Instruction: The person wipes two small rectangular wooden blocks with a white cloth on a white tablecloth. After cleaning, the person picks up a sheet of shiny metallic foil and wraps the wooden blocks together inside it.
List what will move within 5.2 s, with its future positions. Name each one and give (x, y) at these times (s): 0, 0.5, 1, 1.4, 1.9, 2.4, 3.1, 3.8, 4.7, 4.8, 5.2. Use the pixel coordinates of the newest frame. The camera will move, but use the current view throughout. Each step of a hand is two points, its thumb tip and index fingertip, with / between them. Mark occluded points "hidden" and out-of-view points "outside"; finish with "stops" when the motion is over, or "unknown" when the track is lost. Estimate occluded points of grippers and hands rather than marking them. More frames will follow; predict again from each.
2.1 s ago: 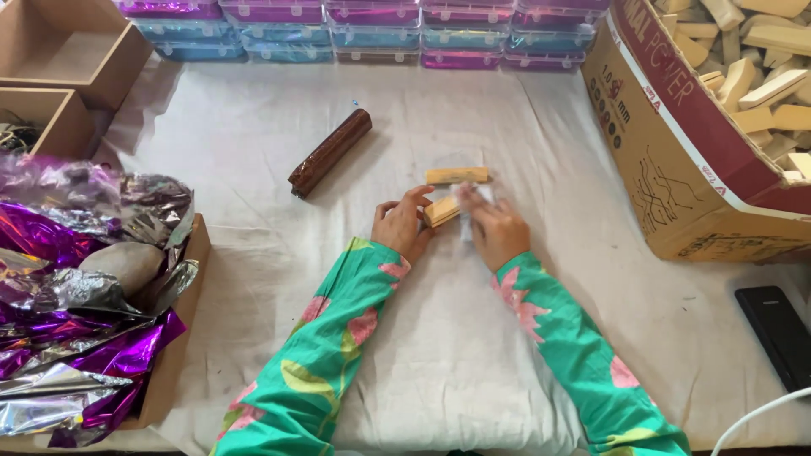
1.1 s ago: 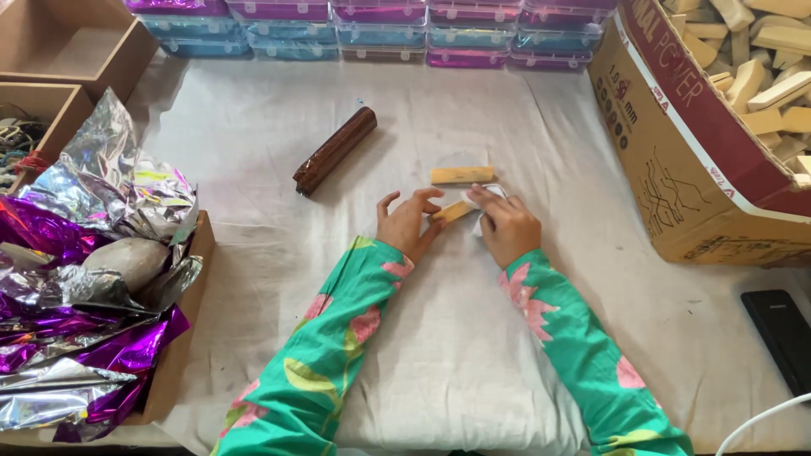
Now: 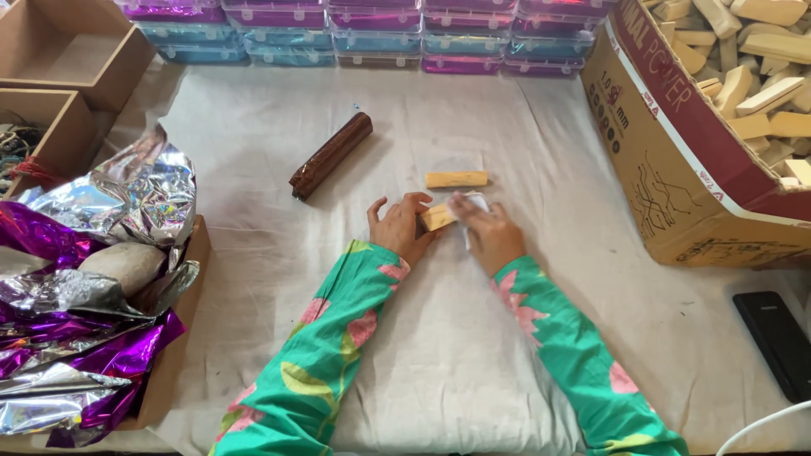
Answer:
small grooved wooden block: (445, 214) (464, 203) (468, 215) (473, 225) (461, 217) (450, 224) (461, 224) (461, 222) (429, 192) stops
small grooved wooden block: (456, 180) (456, 180) (456, 180) (456, 180) (456, 180) (456, 180) (456, 180) (456, 180) (456, 180) (465, 182) (451, 202)
white wiping cloth: (471, 208) (496, 202) (500, 222) (501, 220) (490, 219) (469, 224) (481, 233) (485, 233) (481, 196) (479, 200) (478, 204)
left hand: (440, 234)/(427, 200) (440, 220)/(427, 208) (448, 228)/(436, 218) (455, 239)/(438, 224) (451, 230)/(423, 203) (451, 239)/(447, 213) (459, 239)/(456, 215) (459, 239)/(453, 215) (430, 209)/(418, 183) stops
right hand: (472, 228)/(450, 203) (503, 194)/(494, 176) (513, 188)/(492, 191) (515, 187)/(489, 190) (504, 189)/(488, 198) (466, 211)/(457, 193) (495, 198)/(474, 208) (496, 197)/(478, 207) (479, 210)/(479, 172) (478, 212)/(476, 186) (473, 212)/(474, 185)

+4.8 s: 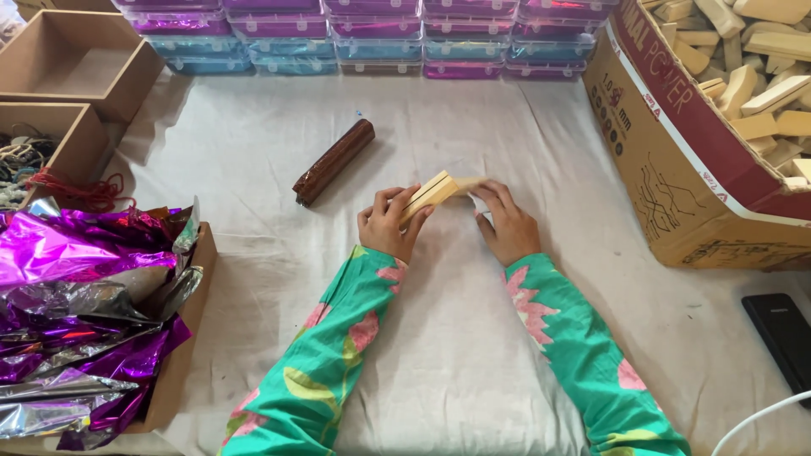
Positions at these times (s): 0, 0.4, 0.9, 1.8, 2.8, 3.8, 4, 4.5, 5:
small grooved wooden block: (428, 195) (425, 194) (409, 191) stops
small grooved wooden block: (464, 185) (450, 206) (451, 210) (452, 212) (450, 212) (457, 208) (447, 210) stops
white wiping cloth: (479, 203) (478, 207) (483, 214) (488, 198) (486, 197) (462, 211) (476, 199) (488, 199) (478, 206)
left hand: (429, 212)/(417, 187) (427, 209)/(413, 186) (441, 234)/(431, 195) (447, 234)/(428, 220) (435, 235)/(423, 201) stops
right hand: (477, 215)/(476, 189) (473, 215)/(473, 188) (476, 211)/(476, 190) (487, 221)/(470, 198) (483, 217)/(463, 195) (464, 232)/(443, 217) (478, 212)/(459, 195) (487, 213)/(469, 196) (478, 222)/(459, 201)

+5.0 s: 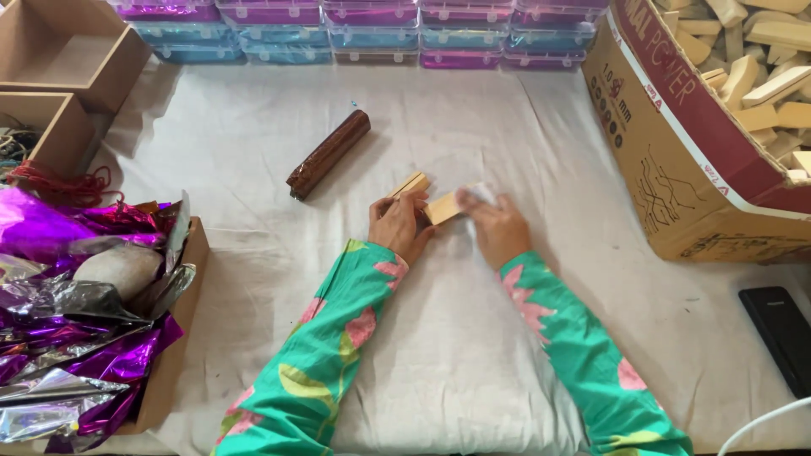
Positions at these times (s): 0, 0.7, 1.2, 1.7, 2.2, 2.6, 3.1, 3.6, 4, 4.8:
white wiping cloth: (478, 200) (473, 195) (477, 194) (493, 197) (487, 197) (485, 191) (493, 188) (466, 198) (472, 198) (478, 189)
right hand: (478, 216)/(459, 195) (473, 214)/(455, 196) (481, 214)/(462, 193) (494, 210)/(475, 188) (490, 217)/(467, 193) (489, 213)/(465, 189) (483, 214)/(470, 179) (439, 245)/(447, 192) (444, 241)/(455, 187) (496, 214)/(477, 179)

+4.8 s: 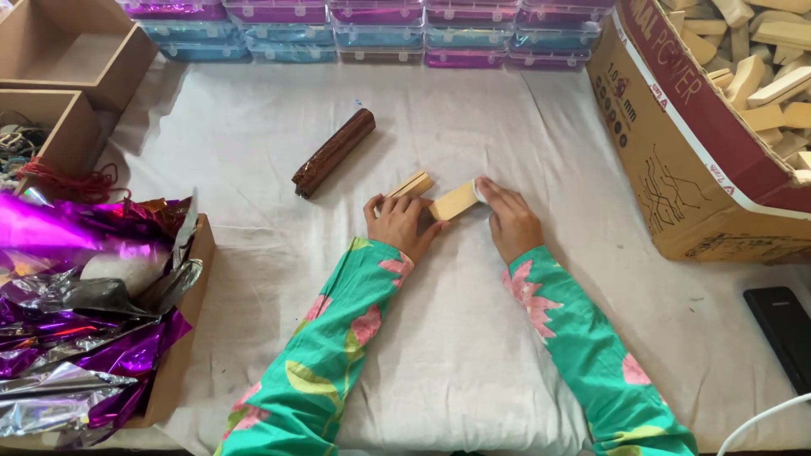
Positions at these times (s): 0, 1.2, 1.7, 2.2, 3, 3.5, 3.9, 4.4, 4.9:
white wiping cloth: (482, 190) (466, 199) (455, 204) (455, 201) (439, 210) (463, 200) (446, 210) (444, 210) (452, 205)
left hand: (445, 224)/(428, 201) (427, 227)/(426, 194) (427, 225)/(426, 194) (429, 227)/(426, 195) (433, 226)/(420, 192) (431, 228)/(428, 195) (432, 231)/(427, 195) (433, 231)/(428, 196) (439, 228)/(434, 210)
right hand: (499, 214)/(480, 180) (470, 227)/(447, 208) (454, 233)/(430, 216) (460, 231)/(435, 212) (461, 234)/(435, 220) (474, 217)/(454, 196) (459, 231)/(439, 213) stops

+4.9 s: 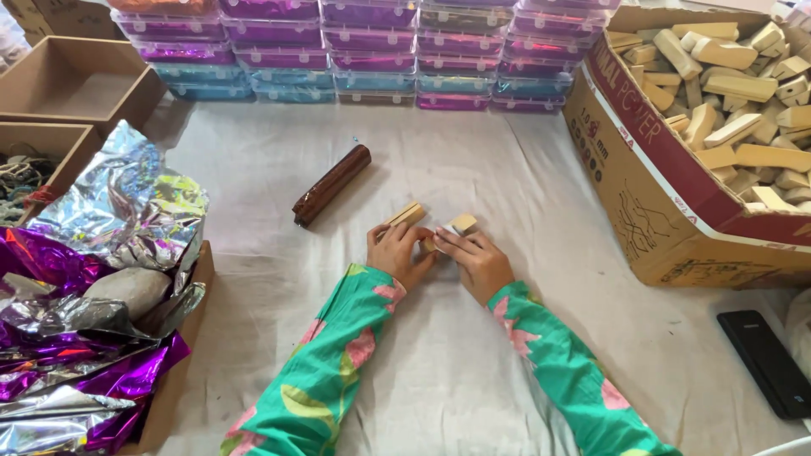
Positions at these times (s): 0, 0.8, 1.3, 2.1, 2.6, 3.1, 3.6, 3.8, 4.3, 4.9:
small grooved wooden block: (457, 227) (448, 231) (445, 231) (448, 232) (450, 235) stops
white wiping cloth: (446, 232) (467, 222) (467, 224) (475, 221) (475, 224) (465, 227) (459, 232) (453, 230) (455, 230) (476, 226)
left hand: (434, 254)/(429, 237) (436, 251)/(431, 231) (432, 247)/(429, 226) (436, 251)/(431, 228) (437, 255)/(431, 222) stops
right hand: (459, 256)/(435, 239) (474, 243)/(455, 222) (469, 249)/(451, 225) (485, 243)/(463, 219) (480, 248)/(462, 225) (471, 253)/(450, 231) (466, 260)/(445, 237) (462, 254)/(442, 235) (465, 258)/(444, 233) (487, 242)/(467, 219)

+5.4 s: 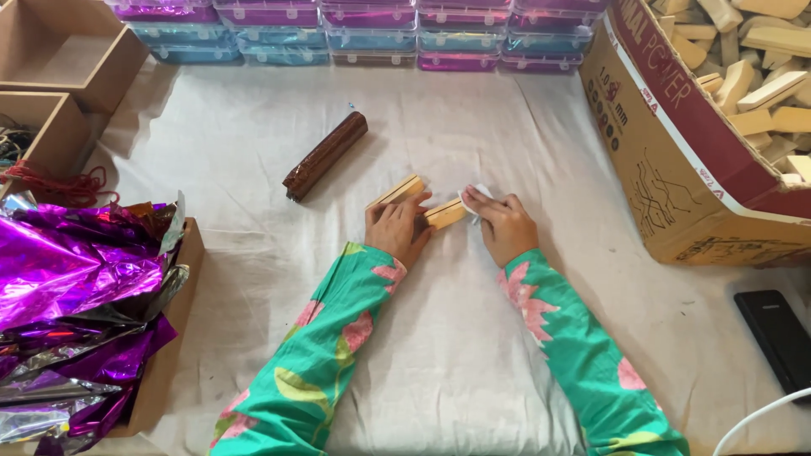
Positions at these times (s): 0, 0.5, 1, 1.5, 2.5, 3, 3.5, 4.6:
white wiping cloth: (476, 198) (480, 192) (485, 192) (474, 192) (470, 191) (470, 192) (475, 189) (457, 200)
right hand: (483, 217)/(463, 195) (487, 217)/(467, 190) (493, 211)/(474, 190) (486, 214)/(462, 187) (486, 215)/(460, 189) (483, 216)/(458, 189) (488, 215)/(464, 187) (470, 230)/(442, 204)

